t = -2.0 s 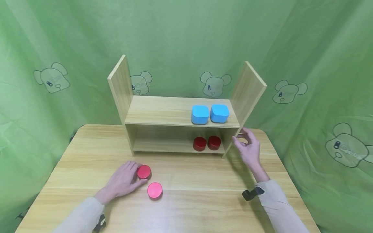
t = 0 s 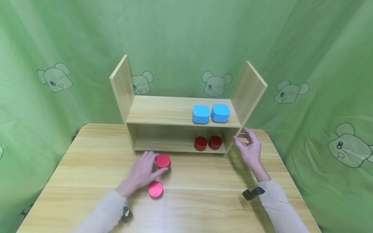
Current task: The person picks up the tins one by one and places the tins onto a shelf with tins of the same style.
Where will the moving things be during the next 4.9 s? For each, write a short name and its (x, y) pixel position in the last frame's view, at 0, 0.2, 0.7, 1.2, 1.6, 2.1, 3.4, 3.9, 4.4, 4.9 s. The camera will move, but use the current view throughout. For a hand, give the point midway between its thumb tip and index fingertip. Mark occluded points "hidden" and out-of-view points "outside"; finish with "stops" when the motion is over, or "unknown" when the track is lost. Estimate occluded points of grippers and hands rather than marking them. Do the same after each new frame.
round red tin: (163, 162) (166, 160) (175, 155) (184, 152) (185, 148) (186, 145) stops
left hand: (173, 162) (176, 160) (185, 155) (193, 151) (194, 148) (195, 147) (194, 145) (193, 145) (190, 145) (181, 151)

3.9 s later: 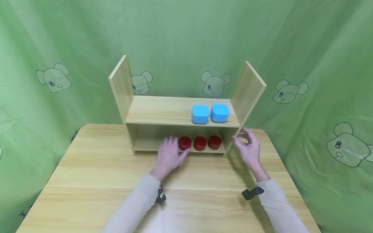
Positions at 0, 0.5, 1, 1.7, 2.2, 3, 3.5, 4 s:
left hand: (193, 145) (189, 145) (181, 151) (173, 165) (170, 178) (167, 188) stops

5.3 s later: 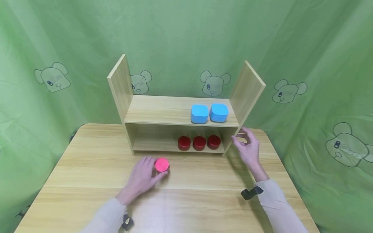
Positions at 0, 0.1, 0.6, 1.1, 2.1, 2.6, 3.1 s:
round red tin: (162, 166) (162, 164) (162, 157) (166, 151) (168, 144) stops
left hand: (172, 165) (172, 164) (172, 158) (175, 152) (177, 146) stops

